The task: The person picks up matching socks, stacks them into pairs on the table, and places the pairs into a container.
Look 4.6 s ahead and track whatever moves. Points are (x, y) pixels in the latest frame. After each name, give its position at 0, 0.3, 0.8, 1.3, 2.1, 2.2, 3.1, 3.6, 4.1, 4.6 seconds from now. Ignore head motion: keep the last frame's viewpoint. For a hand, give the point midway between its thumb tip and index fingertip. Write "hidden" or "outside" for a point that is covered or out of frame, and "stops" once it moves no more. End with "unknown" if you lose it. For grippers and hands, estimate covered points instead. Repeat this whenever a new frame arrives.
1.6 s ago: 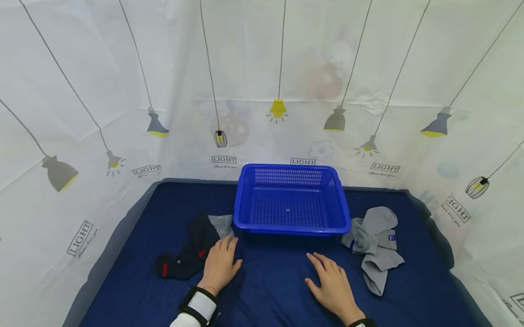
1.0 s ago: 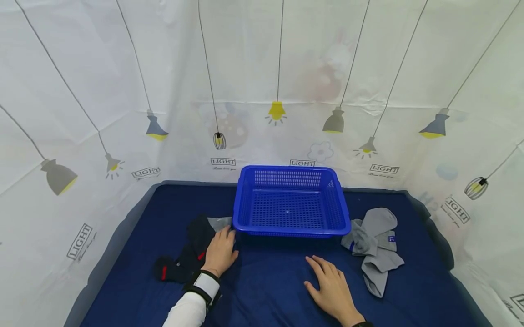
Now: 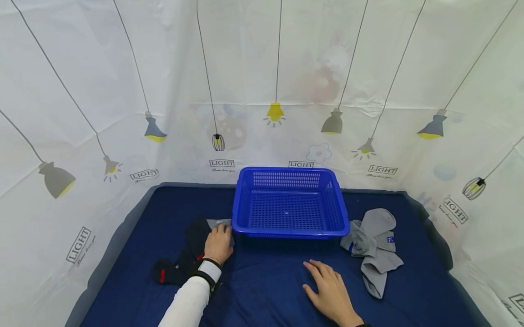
gray ribbed sock with blue logo: (218, 224) (218, 224) (219, 224) (218, 225) (223, 239) (225, 241) (252, 262) (263, 262) (271, 259) (270, 256)
left hand: (233, 234) (234, 233) (232, 231) (229, 232) (224, 232) (225, 235) (253, 256) (268, 260) (282, 258) (288, 258)

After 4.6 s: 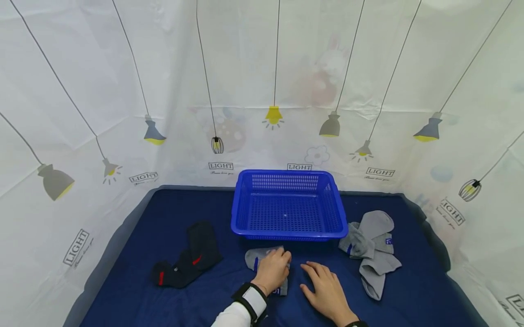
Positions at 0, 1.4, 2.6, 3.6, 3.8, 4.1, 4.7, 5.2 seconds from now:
gray ribbed sock with blue logo: (269, 258) (272, 266) (273, 264) (271, 265) (273, 266) (276, 268) (281, 271) (284, 271)
left hand: (287, 259) (256, 259) (256, 257) (250, 260) (248, 262) (248, 265) (250, 272) (248, 272)
right hand: (299, 270) (280, 275) (275, 284) (294, 269) (298, 267) (305, 269) (311, 272) (319, 271)

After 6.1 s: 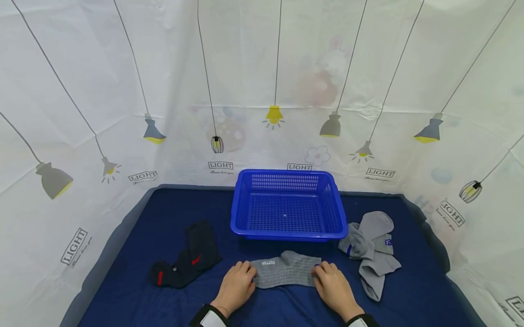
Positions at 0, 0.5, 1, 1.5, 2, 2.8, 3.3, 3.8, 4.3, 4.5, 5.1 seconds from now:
gray ribbed sock with blue logo: (284, 271) (284, 271) (285, 271) (285, 269) (285, 269) (283, 272) (286, 284) (285, 284) (285, 275) (284, 273) (284, 266)
left hand: (255, 273) (256, 274) (256, 273) (256, 267) (256, 266) (253, 267) (254, 276) (256, 275) (256, 264) (256, 261) (255, 253)
right hand: (311, 271) (309, 275) (309, 276) (309, 272) (309, 270) (310, 271) (314, 280) (313, 273) (311, 258) (309, 255) (306, 248)

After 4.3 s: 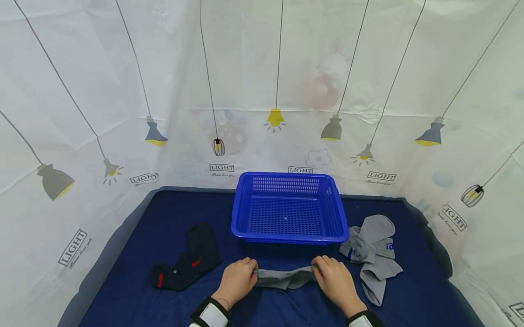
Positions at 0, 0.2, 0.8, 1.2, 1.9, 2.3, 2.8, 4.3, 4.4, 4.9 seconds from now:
gray ribbed sock with blue logo: (285, 278) (285, 276) (284, 269) (285, 265) (285, 265) (285, 265) (284, 267) (286, 278) stops
left hand: (256, 267) (256, 263) (256, 255) (254, 254) (252, 260) (252, 259) (252, 261) (251, 269) (252, 269) (256, 268)
right hand: (312, 261) (310, 258) (307, 251) (310, 249) (312, 261) (312, 261) (313, 263) (317, 273) (317, 273) (307, 268)

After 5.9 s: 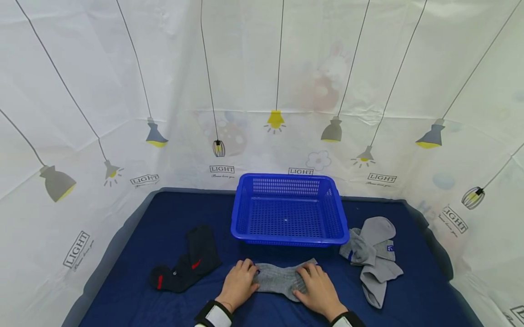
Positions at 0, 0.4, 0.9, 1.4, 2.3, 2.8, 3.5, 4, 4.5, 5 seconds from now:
gray ribbed sock with blue logo: (358, 248) (358, 248) (358, 248) (358, 248) (354, 241) (354, 239) (355, 241) (359, 243) (356, 235) (349, 237)
right hand: (294, 275) (302, 269) (324, 259) (344, 249) (344, 245) (345, 246) (349, 246) (355, 247) (357, 237) (352, 232)

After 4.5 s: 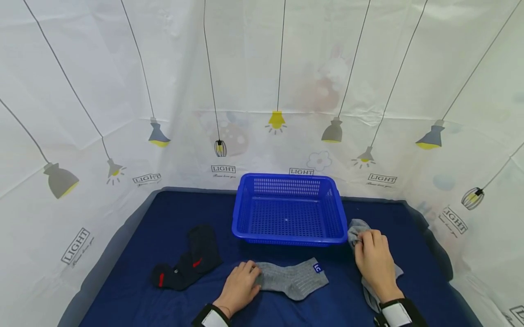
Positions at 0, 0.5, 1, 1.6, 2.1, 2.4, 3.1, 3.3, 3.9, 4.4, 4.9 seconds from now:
gray ribbed sock with blue logo: (356, 233) (349, 235) (328, 242) (300, 242) (269, 240) (264, 245) (283, 252) (287, 261) (295, 270) (297, 280) (298, 281)
left hand: (261, 274) (261, 274) (261, 275) (259, 274) (253, 272) (250, 270) (253, 270) (255, 271) (260, 269) (269, 270) (272, 275)
right hand: (357, 236) (352, 231) (334, 234) (305, 234) (275, 233) (271, 236) (296, 251) (304, 259) (321, 272) (329, 279) (326, 284)

